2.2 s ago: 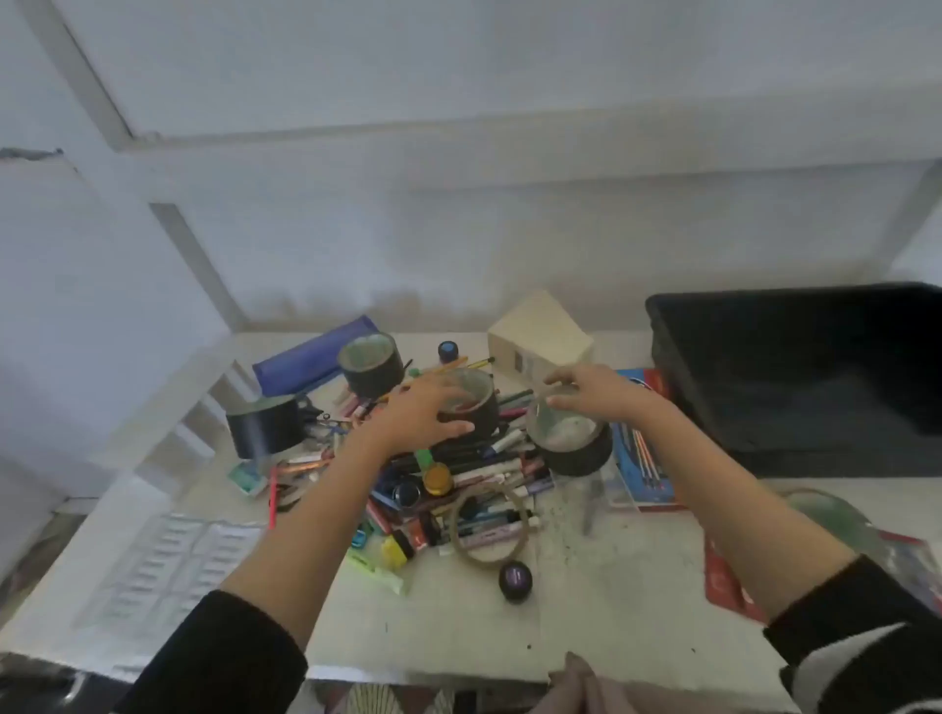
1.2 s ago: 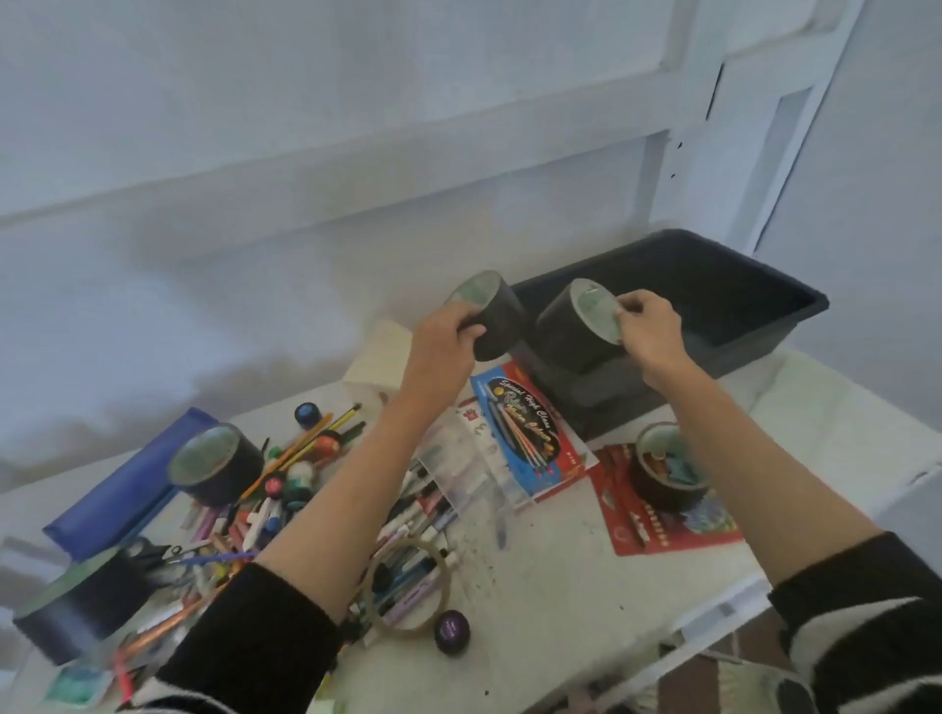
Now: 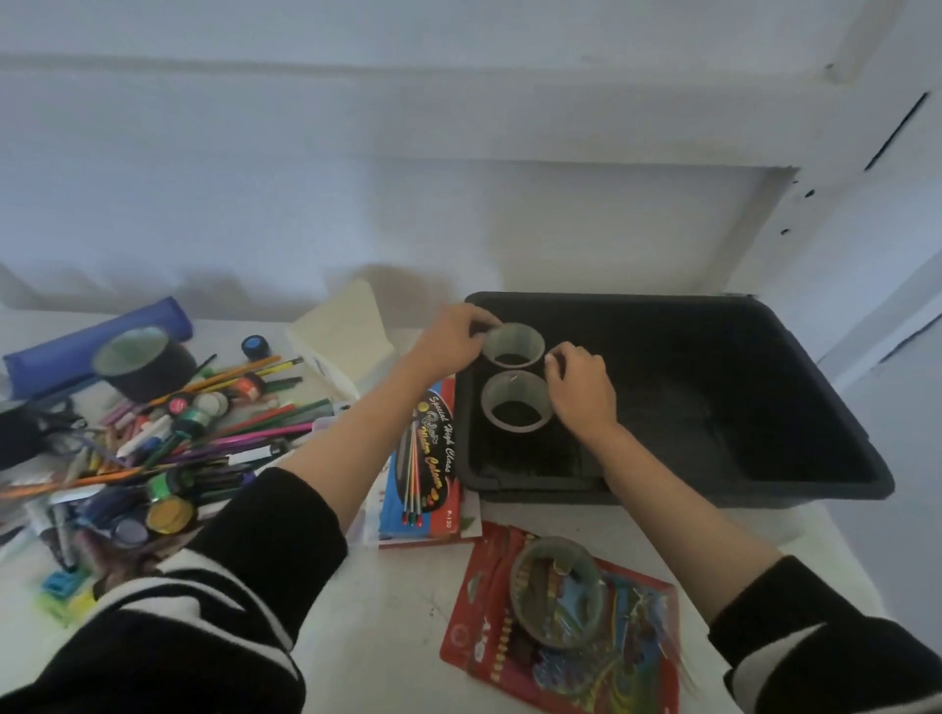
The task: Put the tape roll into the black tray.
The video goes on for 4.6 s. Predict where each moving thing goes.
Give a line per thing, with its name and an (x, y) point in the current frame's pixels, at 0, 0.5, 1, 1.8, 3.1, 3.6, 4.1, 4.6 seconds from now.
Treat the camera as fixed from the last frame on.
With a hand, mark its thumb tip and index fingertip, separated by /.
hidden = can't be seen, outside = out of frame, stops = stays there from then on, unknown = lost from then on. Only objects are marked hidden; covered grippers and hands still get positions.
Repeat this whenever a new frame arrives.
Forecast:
black tape roll: (15, 434) (15, 434) (46, 430) (135, 328) (578, 355) stops
black tape roll: (144, 364) (144, 364) (150, 362) (214, 294) (589, 415) (596, 406) stops
left hand: (480, 332)/(497, 327) (149, 363)/(174, 353) outside (113, 346)/(96, 322) (554, 374)/(572, 352) (536, 395)/(554, 368) (413, 473)/(437, 437) (181, 676)/(191, 599)
right hand: (548, 355)/(550, 360) (229, 366)/(221, 365) (145, 387)/(166, 356) (234, 323)/(231, 302) (634, 438)/(622, 430) (642, 429)/(624, 418) (597, 463)/(580, 450) (504, 641)/(536, 603)

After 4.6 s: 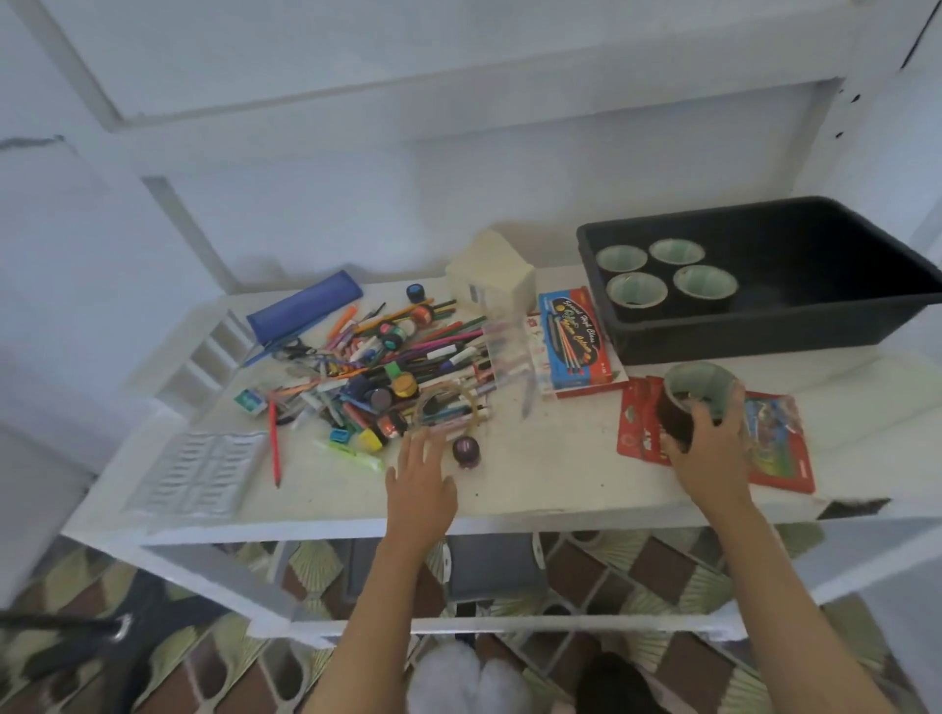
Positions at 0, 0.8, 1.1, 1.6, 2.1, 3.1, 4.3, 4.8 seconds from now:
black tape roll: (698, 402) (702, 387) (724, 331) (833, 249) (787, 222) (724, 249) stops
thin yellowish tape roll: (443, 411) (451, 373) (517, 321) (740, 271) (782, 292) (759, 302) stops
left hand: (444, 470)/(440, 424) (444, 410)/(446, 399) (508, 357)/(510, 341) (733, 287)/(731, 274) (766, 288)/(770, 284) (750, 313)/(730, 298) (631, 261)/(641, 253) (572, 390)/(510, 359)
right hand: (666, 436)/(685, 409) (690, 426)/(691, 414) (707, 371)/(706, 366) (835, 276)/(842, 263) (794, 234)/(792, 225) (747, 266)/(739, 259) (733, 246)/(718, 249) (595, 309)/(578, 302)

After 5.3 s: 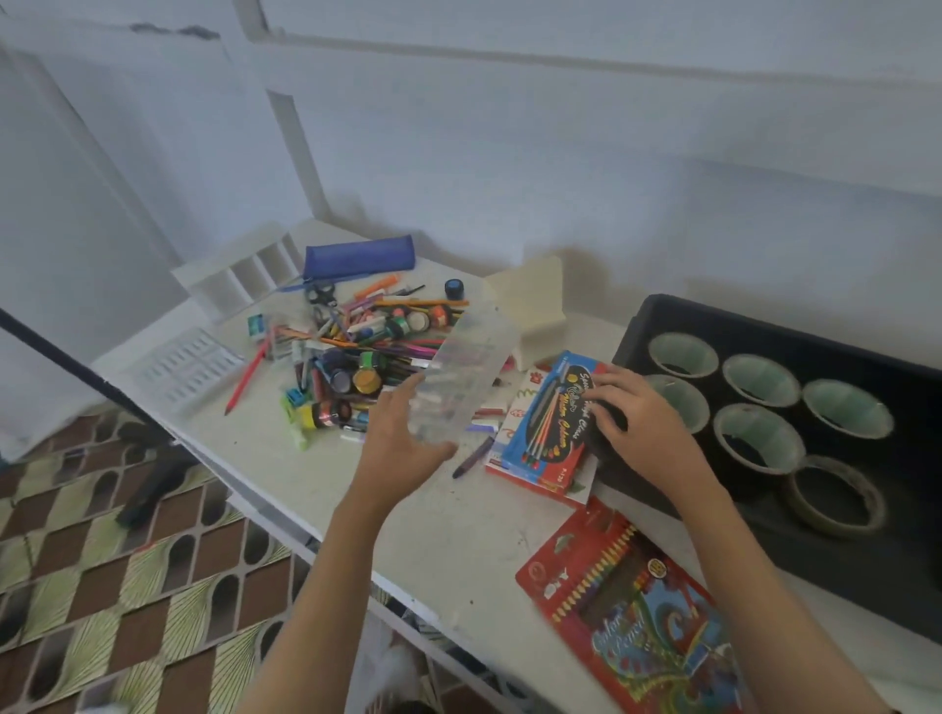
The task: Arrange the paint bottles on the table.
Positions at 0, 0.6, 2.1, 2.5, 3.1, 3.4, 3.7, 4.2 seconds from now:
clear plastic tray: (462, 372) (290, 461) (274, 460) stops
purple paint bottle: (372, 481) (372, 481) (323, 492) stops
red-brown paint bottle: (332, 412) (332, 412) (332, 412) (334, 412) (346, 456) (342, 464) (348, 466) (356, 469)
left hand: (454, 443)/(424, 373) (206, 494)/(259, 421) (228, 474)/(254, 405) (217, 476)/(254, 403) (231, 474)/(261, 400) stops
right hand: (596, 405)/(587, 389) (413, 446)/(393, 443) (326, 485)/(320, 475) (335, 415)/(329, 390) (322, 469)/(334, 445) (322, 463)/(332, 443) (319, 462)/(327, 455) (312, 456)/(323, 450)

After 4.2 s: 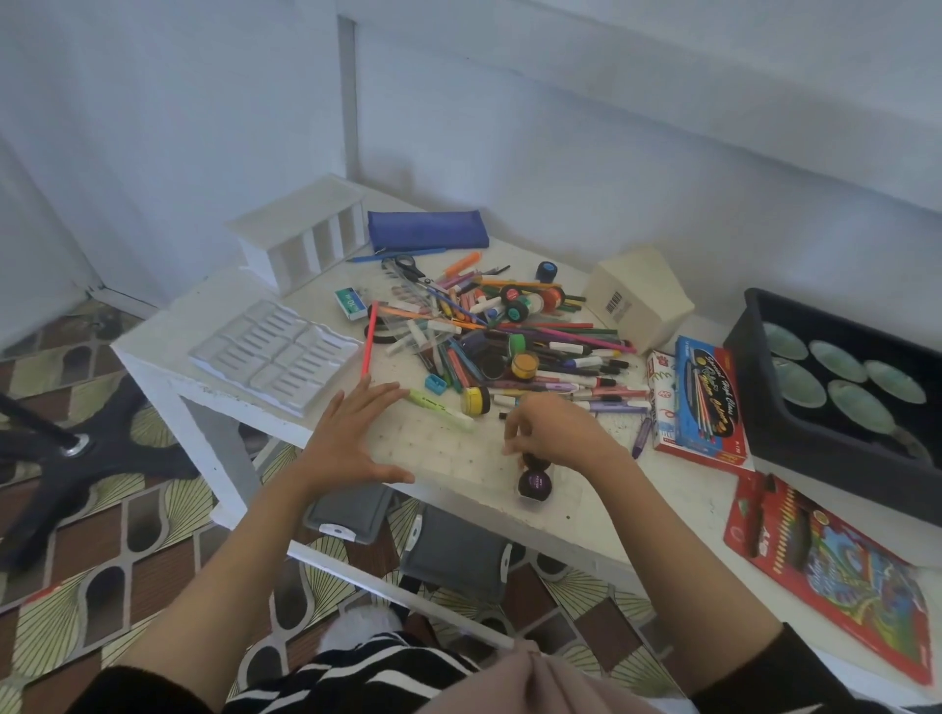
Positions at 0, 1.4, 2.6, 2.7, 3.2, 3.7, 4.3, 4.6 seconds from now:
ochre paint bottle: (524, 365) (524, 365) (498, 439) (501, 442) (506, 446) (513, 444) stops
green paint bottle: (520, 345) (520, 345) (520, 345) (520, 345) (520, 345) (520, 351) (480, 458) (488, 460)
right hand: (502, 447)/(505, 440) (492, 450)/(482, 438) (503, 450)/(490, 431) (509, 453)/(494, 439) (509, 453)/(510, 450) (525, 367)/(514, 335) (473, 468)/(453, 451) (472, 472)/(449, 455)

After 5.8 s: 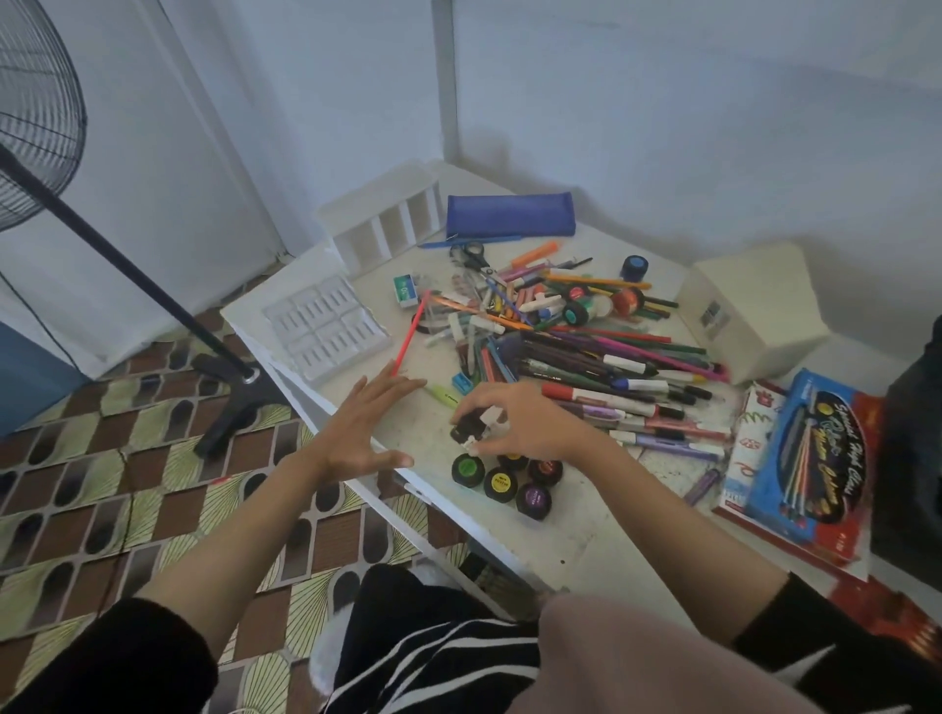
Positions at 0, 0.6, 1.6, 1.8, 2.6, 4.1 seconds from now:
clear plastic tray: (462, 458) (461, 458) (485, 461) stops
black paint bottle: (471, 427) (480, 437) (507, 445) stops
dark blue paint bottle: (512, 347) (512, 347) (514, 348) (516, 350) (460, 454) (460, 453)
orange paint bottle: (627, 300) (627, 300) (627, 300) (627, 300) (627, 300) (515, 352)
left hand: (421, 454)/(425, 378) (414, 466)/(416, 374) (436, 459)/(444, 371) (437, 451)/(443, 370) stops
right hand: (469, 446)/(450, 420) (476, 443)/(461, 427) (510, 367)/(501, 332) (513, 360)/(510, 330) (452, 448)/(440, 440) (496, 362)/(497, 337)

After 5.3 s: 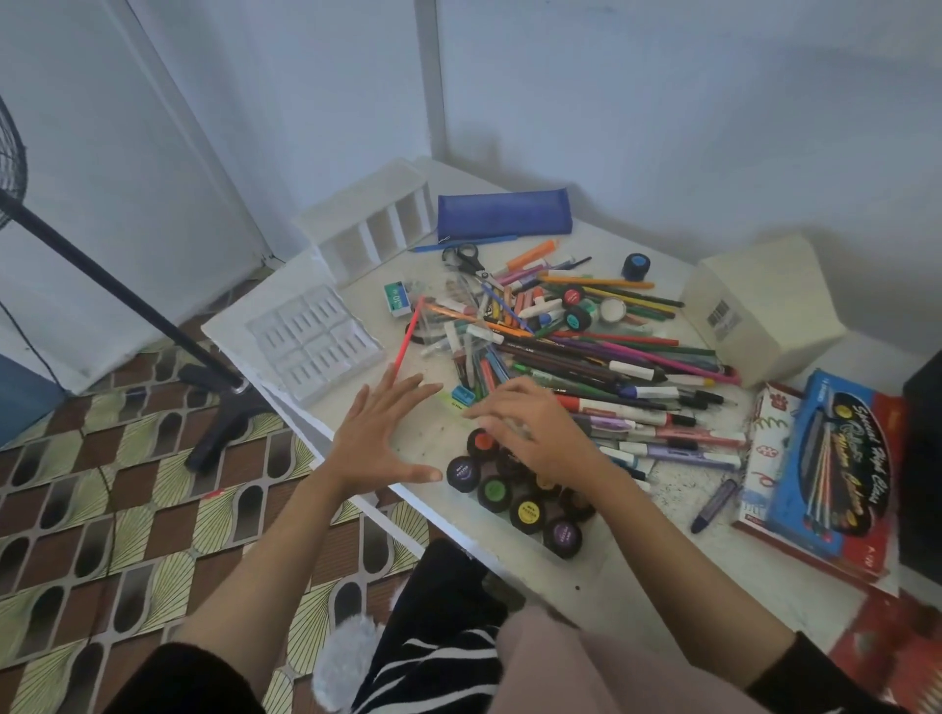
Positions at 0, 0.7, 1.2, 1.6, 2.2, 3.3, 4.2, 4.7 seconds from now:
light blue paint bottle: (636, 266) (636, 266) (630, 256) (492, 370) (433, 453) stops
white paint bottle: (611, 311) (611, 311) (611, 311) (611, 311) (611, 311) (619, 308) (440, 423) (441, 430)
right hand: (481, 417)/(463, 408) (638, 273)/(615, 245) (630, 269)/(617, 255) (489, 388)/(466, 347) (433, 457)/(413, 436) (606, 315)/(614, 293) (449, 442)/(436, 411) (461, 430)/(445, 420)

